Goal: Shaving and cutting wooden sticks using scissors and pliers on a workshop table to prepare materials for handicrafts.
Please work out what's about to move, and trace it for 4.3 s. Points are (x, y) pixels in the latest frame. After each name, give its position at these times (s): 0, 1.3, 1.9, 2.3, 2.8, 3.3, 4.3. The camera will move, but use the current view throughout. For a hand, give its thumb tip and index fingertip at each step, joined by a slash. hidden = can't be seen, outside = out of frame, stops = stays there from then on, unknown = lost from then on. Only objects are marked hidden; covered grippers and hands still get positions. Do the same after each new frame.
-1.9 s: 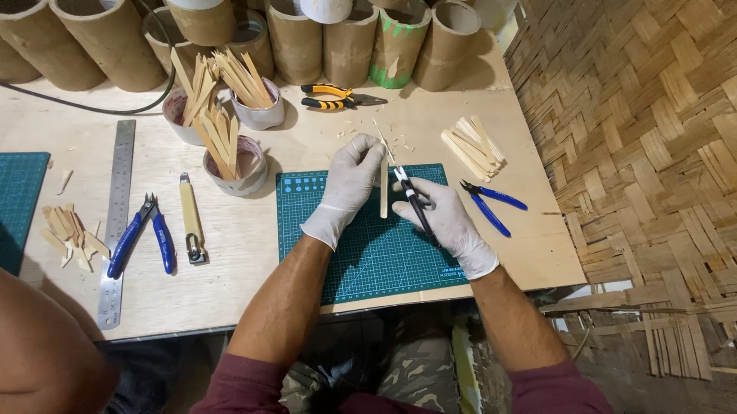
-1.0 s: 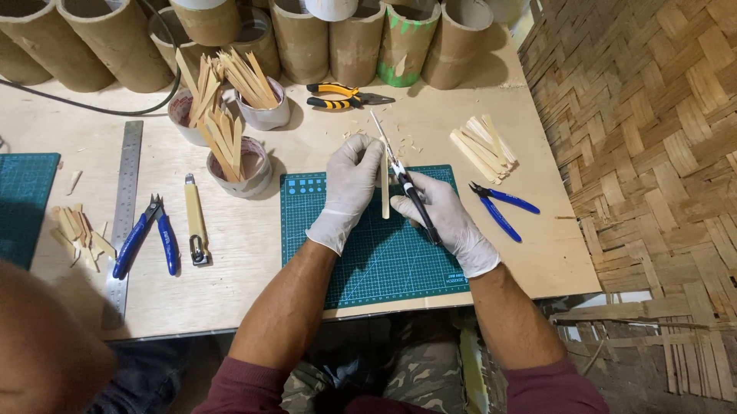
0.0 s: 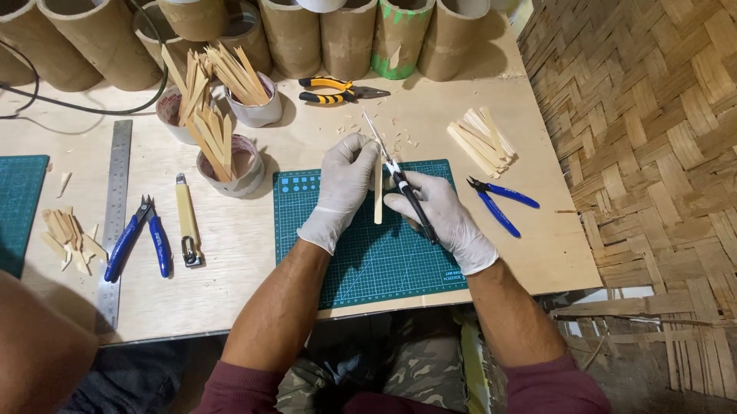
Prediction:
flat wooden stick: (378, 189) (363, 179) (379, 171) (379, 171) (379, 173) (383, 176) (386, 183)
left hand: (376, 144)/(377, 154) (364, 135)/(367, 139) (379, 140)/(375, 140) (379, 142)/(379, 139) (381, 144)/(380, 140) (382, 144)/(378, 147) (385, 152)/(381, 153)
right hand: (385, 203)/(383, 192) (390, 186)/(388, 176) (383, 195)/(385, 177) (385, 197)/(384, 177) (384, 198)/(383, 179) (386, 200)/(386, 181) (390, 200)/(388, 188)

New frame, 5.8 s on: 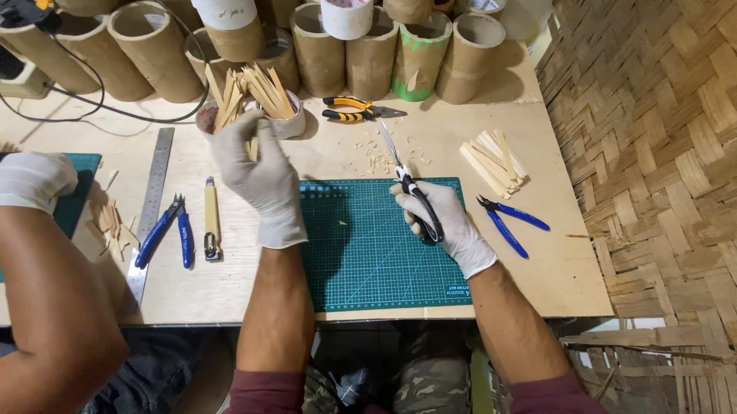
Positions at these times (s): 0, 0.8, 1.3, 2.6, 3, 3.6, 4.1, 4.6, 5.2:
black and white scissors: (404, 176) (424, 167) (525, 129) (439, 143) (421, 155) (410, 170) stops
flat wooden stick: hidden hidden hidden (413, 165) (395, 169) (390, 171) (392, 177) (392, 176) (394, 182)
left hand: (265, 115)/(264, 111) (379, 157)/(387, 140) (379, 156)/(383, 140) (389, 154)/(394, 141) (389, 149)/(387, 148) (395, 147)/(386, 137) (400, 151)/(389, 141) (399, 152)/(389, 142) (398, 156)/(392, 152)
right hand: (397, 197)/(394, 191) (405, 197)/(411, 186) (518, 147)/(523, 139) (418, 182)/(428, 168) (408, 189)/(411, 175) (400, 197)/(400, 183) stops

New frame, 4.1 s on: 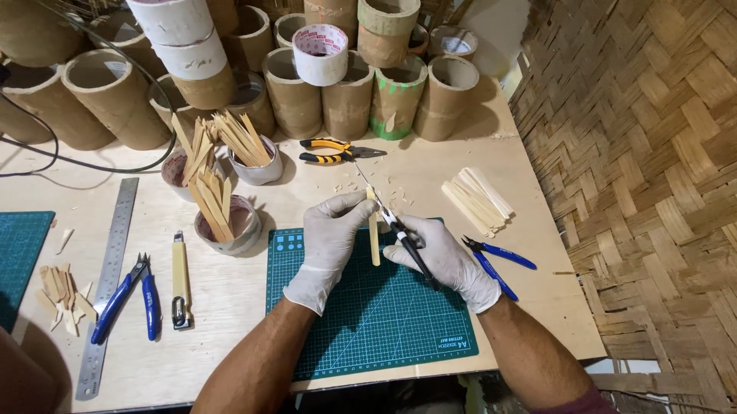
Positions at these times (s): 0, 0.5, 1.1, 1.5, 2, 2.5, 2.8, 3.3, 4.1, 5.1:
left hand: (380, 202)/(368, 190) (379, 202)/(368, 191) (378, 205)/(372, 201) (383, 211)/(378, 208) (379, 210)/(377, 208) (376, 213)/(372, 212) (364, 201)/(360, 199) (368, 201)/(361, 197) (374, 200)/(364, 196) (383, 210)/(374, 209)
right hand: (381, 250)/(382, 236) (381, 251)/(380, 232) (379, 252)/(379, 239) (380, 251)/(382, 244) (378, 254)/(383, 247) (377, 255)/(389, 258) (385, 239)/(397, 241) (385, 244)/(384, 230) (378, 251)/(376, 238) (380, 252)/(380, 243)

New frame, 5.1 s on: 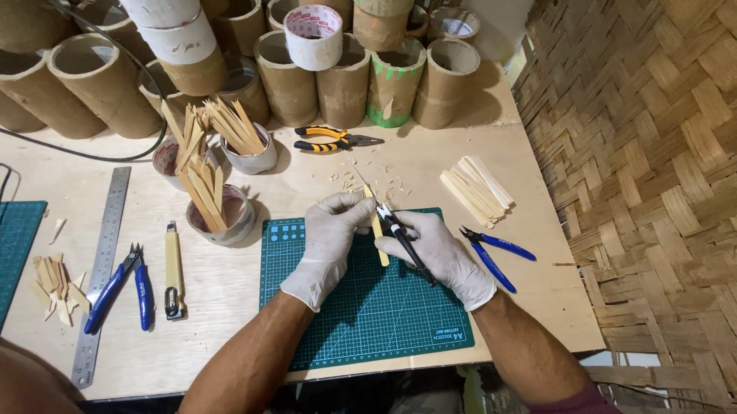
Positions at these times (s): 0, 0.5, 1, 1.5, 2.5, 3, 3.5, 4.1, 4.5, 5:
black and white scissors: (386, 215) (385, 215) (385, 216) (395, 199) (400, 196) (460, 161) (500, 160) (499, 150) (410, 187) (407, 188)
flat wooden stick: (377, 225) (377, 227) (376, 227) (360, 209) hidden hidden hidden hidden hidden hidden
flat wooden stick: hidden hidden hidden hidden hidden hidden hidden (477, 160) (394, 211) (393, 203)
left hand: (380, 199)/(371, 199) (379, 200)/(372, 200) (379, 199)/(371, 203) (367, 190)/(358, 183) (189, 160)/(184, 156) (309, 168)/(301, 157) (366, 197)/(374, 187) (381, 202)/(386, 190) (388, 194)/(387, 177) (375, 190)/(367, 179)
right hand: (376, 243)/(376, 233) (375, 244)/(380, 241) (371, 245)/(380, 240) (381, 227)/(390, 226) (381, 226)/(395, 213) (457, 180)/(465, 163) (501, 182)/(508, 167) (488, 173)/(493, 159) (395, 220)/(402, 206) (391, 219)/(396, 189)

